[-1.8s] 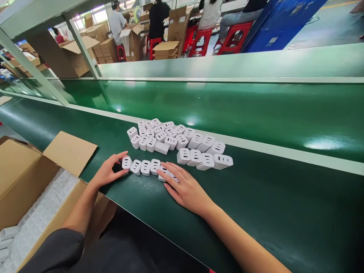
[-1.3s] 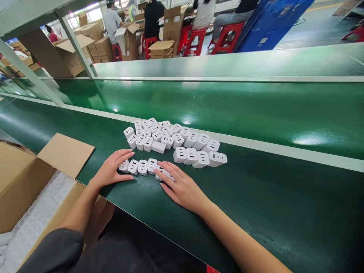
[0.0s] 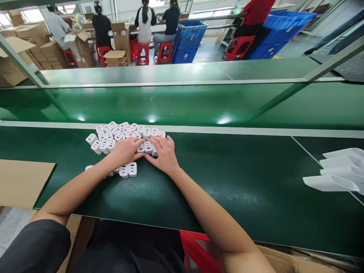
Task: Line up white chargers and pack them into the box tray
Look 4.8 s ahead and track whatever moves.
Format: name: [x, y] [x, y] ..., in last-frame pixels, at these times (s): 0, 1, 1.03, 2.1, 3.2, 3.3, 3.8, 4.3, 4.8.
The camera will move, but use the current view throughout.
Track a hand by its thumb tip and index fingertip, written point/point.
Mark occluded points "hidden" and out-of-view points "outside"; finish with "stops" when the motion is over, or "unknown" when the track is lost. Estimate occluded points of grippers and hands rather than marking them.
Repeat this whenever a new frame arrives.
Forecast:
white USB charger: [140, 148] [147, 159] [148, 160] [142, 166] [134, 169] stops
white USB charger: [148, 147] hidden hidden [154, 162] [141, 167] [141, 167] [140, 169] [142, 170] [143, 169]
white USB charger: [155, 151] hidden hidden hidden [150, 167] stops
white USB charger: hidden [168, 143] [168, 144] hidden [158, 167] stops
left hand: [143, 153]/[144, 141] [143, 170]/[142, 145] [142, 173]/[141, 147] [146, 173]/[141, 160] [147, 175]/[144, 159] [144, 178]/[142, 157] [110, 176]/[109, 155] [111, 179]/[111, 158] [123, 183]/[125, 159]
right hand: [144, 152]/[148, 141] [146, 166]/[140, 150] [148, 167]/[140, 151] [155, 169]/[147, 155] [160, 177]/[153, 163] [158, 173]/[153, 160] [137, 180]/[133, 163] [138, 177]/[133, 165] [144, 171]/[139, 156]

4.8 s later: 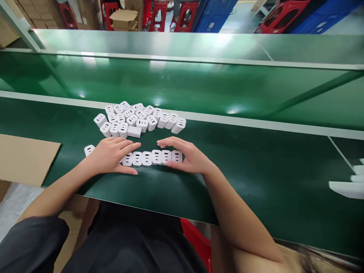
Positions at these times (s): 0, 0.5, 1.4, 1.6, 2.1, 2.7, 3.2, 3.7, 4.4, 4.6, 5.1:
white USB charger: [137, 159] [137, 159] [137, 159] [137, 159] [137, 159] [137, 159] [137, 159] [137, 159] [128, 160] [128, 162] hidden
white USB charger: [147, 159] [147, 159] [147, 159] [147, 159] [147, 159] [147, 159] [147, 159] [147, 159] [137, 160] [139, 160] [142, 165]
white USB charger: [156, 157] [156, 157] [156, 157] [156, 157] [156, 157] [158, 158] [157, 157] [157, 156] [147, 154] [146, 148] [141, 149]
white USB charger: [166, 157] [168, 157] [169, 157] [168, 157] [168, 157] [167, 158] [167, 157] [166, 156] [157, 155] [155, 156] [152, 157]
left hand: [137, 172]/[138, 145] [133, 163]/[134, 145] [131, 158]/[137, 142] [132, 159]/[136, 142] [134, 160]/[135, 144] [134, 158]/[134, 144] [134, 156]/[134, 146] [134, 154]/[133, 147] [134, 160]/[137, 153] [134, 166]/[139, 161] [134, 159]/[142, 153]
right hand: [163, 161]/[156, 144] [180, 132]/[167, 138] [171, 157]/[160, 146] [175, 155]/[163, 145] [173, 154]/[162, 145] [165, 162]/[154, 153] [164, 161]/[154, 153] [168, 157]/[155, 148] [149, 166]/[143, 152] [147, 165]/[144, 145] [144, 175]/[142, 166]

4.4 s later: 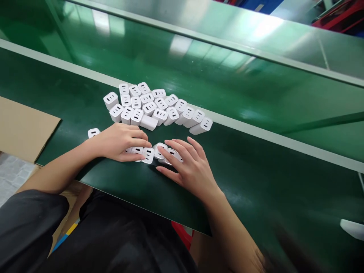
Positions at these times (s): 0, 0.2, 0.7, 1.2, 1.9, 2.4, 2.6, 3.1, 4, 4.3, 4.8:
white USB charger: [94, 133] [94, 133] [94, 133] [94, 133] [94, 133] [94, 133] [94, 133] [96, 141] hidden hidden hidden
white USB charger: hidden hidden [110, 142] [110, 142] [110, 142] [110, 142] [110, 142] [110, 142] [113, 148] [116, 162] [113, 157]
white USB charger: hidden hidden hidden [121, 144] [121, 144] [121, 144] [121, 144] [121, 144] [123, 145] [126, 160] [123, 156]
white USB charger: hidden hidden hidden [134, 155] [134, 155] [121, 145] [139, 141] [150, 146] [146, 140] [148, 140] [149, 139]
white USB charger: hidden hidden hidden [149, 149] [132, 159] stops
white USB charger: [137, 153] [136, 156] hidden hidden hidden hidden [144, 164] stops
white USB charger: [148, 155] [149, 157] [152, 162] hidden hidden hidden [153, 157] [158, 161] [156, 157] [156, 157] [161, 151]
white USB charger: [160, 151] [160, 144] [155, 144] [162, 148] [172, 152] stops
white USB charger: [172, 155] [170, 156] [166, 156] [163, 156] [187, 161] stops
left hand: [145, 157]/[148, 148] [144, 163]/[150, 157] [146, 155]/[154, 149] [140, 135]/[151, 130] [128, 116]/[136, 124] [69, 127]/[83, 119] [91, 148]/[88, 125] [100, 152]/[103, 131] [119, 152]/[123, 131] [123, 161]/[129, 148] [121, 166]/[130, 144]
right hand: [160, 165]/[156, 149] [157, 163]/[159, 141] [152, 175]/[153, 165] [157, 164]/[157, 152] [139, 181]/[135, 168] [128, 161]/[122, 147] [145, 155]/[139, 140] [156, 161]/[150, 147] [155, 163]/[148, 142] [153, 166]/[148, 146] [128, 177]/[125, 157]

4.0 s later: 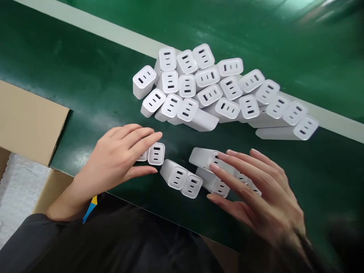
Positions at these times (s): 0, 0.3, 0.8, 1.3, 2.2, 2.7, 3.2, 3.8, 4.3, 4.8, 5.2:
white USB charger: hidden hidden hidden hidden hidden [139, 172] [143, 179] [130, 176] [125, 181] [126, 177] [128, 172]
white USB charger: [142, 156] [146, 177] [146, 173] [141, 169] [142, 168] [156, 175] [157, 181] [142, 174] stops
white USB charger: [156, 154] [162, 176] [162, 176] [185, 174] [167, 179] [180, 184] [174, 186] [157, 181] stops
white USB charger: [205, 159] [210, 159] [212, 159] [203, 152] [205, 150] stops
white USB charger: [174, 174] [174, 174] [174, 174] [196, 186] [194, 178] hidden hidden [172, 183] stops
white USB charger: [216, 184] [216, 184] [221, 171] [226, 159] [229, 161] stops
left hand: [154, 167]/[163, 138] [162, 183]/[169, 161] [161, 194]/[176, 162] [156, 184]/[178, 155] [157, 186]/[175, 172] [162, 195]/[174, 169] [159, 197]/[180, 178] [139, 152]/[153, 132] [145, 171]/[160, 150] [147, 168]/[159, 153] [153, 173]/[162, 159]
right hand: [208, 186]/[215, 166] [204, 189]/[209, 170] [168, 203]/[165, 177] [202, 180]/[207, 153] [186, 203]/[186, 194] [226, 193]/[218, 190] [179, 194]/[175, 189] [181, 195]/[181, 188] [177, 194]/[175, 187] [174, 199]/[171, 191] [174, 197]/[166, 193]

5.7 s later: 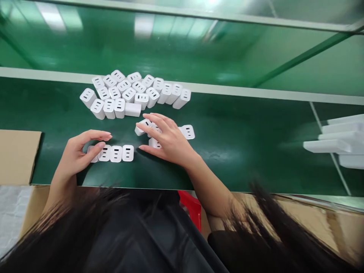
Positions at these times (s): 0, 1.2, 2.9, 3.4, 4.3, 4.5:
white USB charger: [93, 154] [91, 186] stops
white USB charger: [143, 127] hidden hidden [153, 124] [153, 124] [158, 125]
white USB charger: [155, 143] [154, 139] hidden [123, 129] [136, 133] [136, 133]
white USB charger: hidden [168, 132] [156, 140] stops
white USB charger: hidden [176, 136] [204, 128] outside hidden hidden
white USB charger: hidden hidden [198, 136] [358, 162] hidden hidden
white USB charger: [188, 132] hidden [196, 143] [341, 161] hidden hidden
left hand: [105, 144]/[109, 136] [166, 150]/[162, 116] unknown
right hand: [141, 145]/[137, 127] [166, 145]/[167, 119] [209, 137]/[215, 121] outside [167, 131]/[148, 118] [160, 131]/[151, 118]

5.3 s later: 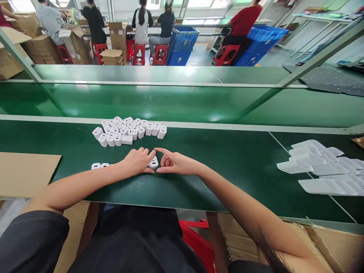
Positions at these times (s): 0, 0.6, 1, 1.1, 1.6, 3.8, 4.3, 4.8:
white USB charger: [96, 167] [96, 167] [96, 167] [96, 169] [94, 179] outside hidden hidden
white USB charger: [105, 165] [105, 165] [105, 165] [103, 169] [99, 173] outside hidden hidden
white USB charger: hidden [114, 173] [114, 173] [114, 171] [112, 166] outside hidden hidden
white USB charger: [153, 146] [160, 141] hidden hidden hidden hidden hidden hidden
white USB charger: [122, 171] [122, 171] [122, 171] [122, 171] [119, 162] outside hidden hidden
white USB charger: [145, 161] [155, 161] hidden hidden hidden hidden hidden hidden
white USB charger: [153, 162] [161, 151] hidden hidden hidden hidden hidden hidden
left hand: [153, 171]/[151, 154] [156, 141]/[157, 142] [118, 158]/[119, 148] [118, 174]/[119, 156] [116, 165]/[115, 156] outside outside [5, 210]/outside
right hand: [157, 170]/[153, 151] [166, 156]/[163, 148] unknown

